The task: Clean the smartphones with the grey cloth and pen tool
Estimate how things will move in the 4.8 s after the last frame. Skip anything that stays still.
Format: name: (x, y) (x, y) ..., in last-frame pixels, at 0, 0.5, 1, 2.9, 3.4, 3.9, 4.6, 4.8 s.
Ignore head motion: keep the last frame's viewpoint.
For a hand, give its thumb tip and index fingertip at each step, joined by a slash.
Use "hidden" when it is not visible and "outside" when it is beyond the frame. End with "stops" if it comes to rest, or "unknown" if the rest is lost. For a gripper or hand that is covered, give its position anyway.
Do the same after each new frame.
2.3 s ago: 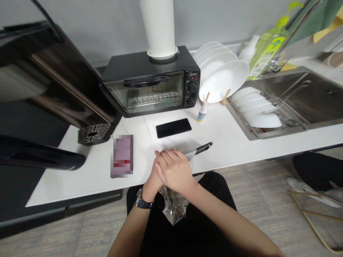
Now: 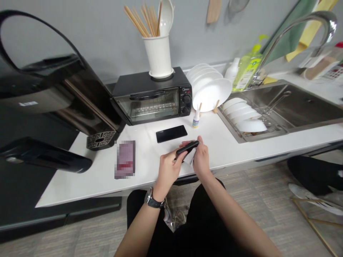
grey phone case with black rim: (187, 148) (180, 151) hidden (182, 153) hidden hidden hidden hidden
grey cloth: (190, 155) (173, 152) (187, 134) (185, 154) (179, 151) (180, 149) (175, 153) (196, 138)
left hand: (186, 151)/(187, 151) (178, 154)/(179, 161) (177, 155)/(180, 152) (177, 156)/(179, 161) (177, 155)/(178, 161) (178, 156)/(181, 160) (175, 153)/(176, 161) (176, 157)/(177, 161)
right hand: (201, 135)/(181, 145) (170, 145)/(178, 148) (159, 153)/(163, 151) (174, 151)/(183, 150) (172, 144)/(176, 143) (176, 143)/(179, 139) (172, 144)/(176, 144) (171, 151)/(167, 152)

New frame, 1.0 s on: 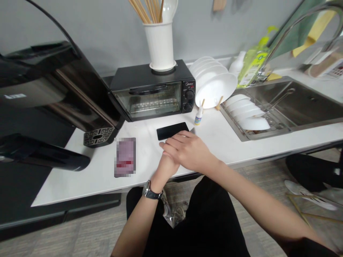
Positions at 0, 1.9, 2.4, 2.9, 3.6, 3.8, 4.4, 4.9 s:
grey phone case with black rim: hidden (185, 151) hidden hidden hidden hidden hidden (177, 159)
grey cloth: (192, 133) (190, 154) (183, 150) (184, 148) (179, 153) (201, 137) (197, 136) (205, 134)
left hand: (179, 154)/(183, 151) (179, 155)/(182, 160) (180, 154)/(181, 160) (181, 155)/(184, 159) (178, 152)/(179, 159) (179, 156)/(180, 160) (178, 159)/(183, 163) (179, 155)/(182, 160)
right hand: (162, 152)/(165, 150) (178, 151)/(187, 149) (176, 143)/(180, 142) (179, 142)/(183, 138) (176, 143)/(179, 143) (175, 151)/(170, 151) (171, 148)/(168, 151) (183, 143)/(178, 147)

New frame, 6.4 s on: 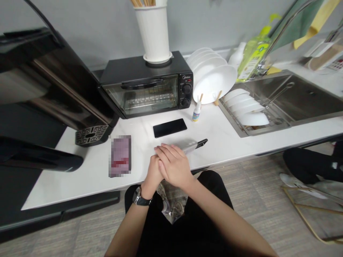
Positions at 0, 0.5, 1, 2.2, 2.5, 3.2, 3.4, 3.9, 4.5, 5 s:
grey phone case with black rim: (193, 147) (192, 147) (192, 146) (188, 148) (184, 149) (184, 149) (190, 147) (184, 149) (185, 147) (180, 149)
grey cloth: (189, 148) (189, 147) (170, 162) (216, 140) (201, 139) (194, 139) (170, 150) (191, 139) (186, 152) (181, 139)
left hand: (169, 156)/(172, 162) (170, 156)/(173, 162) (170, 159)/(174, 163) (176, 163)/(174, 143) (176, 162)/(168, 137) stops
right hand: (162, 159)/(159, 148) (164, 160)/(158, 147) (173, 156)/(168, 143) (218, 140)/(214, 138) (197, 137)/(195, 137) (195, 141)/(192, 139) (173, 151)/(168, 151) (200, 138)/(196, 139) (195, 153)/(190, 148) (181, 143)/(181, 134)

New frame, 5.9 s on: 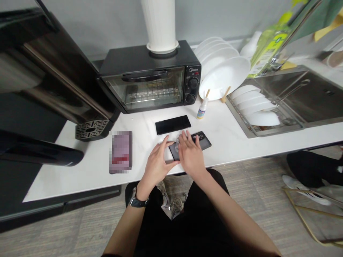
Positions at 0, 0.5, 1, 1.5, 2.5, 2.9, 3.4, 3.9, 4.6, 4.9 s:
grey cloth: (178, 145) (193, 151) (213, 139) (182, 153) (210, 142) (194, 136) (202, 146) (183, 137) (196, 149) (200, 142)
right hand: (180, 145)/(178, 135) (205, 152)/(198, 138) (196, 145)/(200, 133) (186, 169)/(176, 153) (196, 158)/(198, 141) (174, 148)/(183, 135) (183, 168)/(184, 149) (169, 150)/(169, 134) (203, 161)/(204, 143) (186, 159)/(187, 140)

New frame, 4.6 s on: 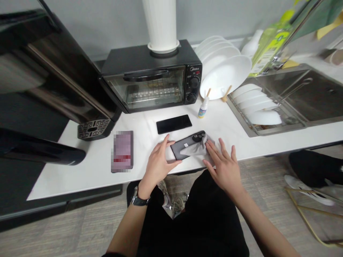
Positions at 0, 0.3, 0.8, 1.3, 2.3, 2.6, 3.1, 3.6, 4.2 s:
grey phone case with black rim: (189, 145) (188, 146) (190, 146) (189, 146) (177, 117) stops
dark smartphone with black screen: (174, 124) (174, 124) (174, 124) (177, 124) (181, 148) (185, 145) (187, 150) (187, 153) (182, 153)
grey cloth: (197, 148) (201, 141) (219, 145) (205, 150) (201, 139) (206, 140) (199, 139) (167, 146) (190, 141)
left hand: (180, 160)/(170, 133) (179, 160)/(174, 138) (170, 151)/(173, 150) (175, 133)/(172, 120) (176, 152)/(176, 152) (182, 153)/(179, 139) (182, 165)/(179, 139) (169, 160)/(161, 135) (177, 165)/(164, 135)
right hand: (204, 160)/(205, 142) (187, 158)/(188, 139) (225, 143)/(218, 137) (198, 155)/(193, 148) (200, 133)/(192, 131) (201, 140)/(198, 133) (199, 145)/(198, 134) (166, 166)/(163, 152) (184, 153)/(188, 138)

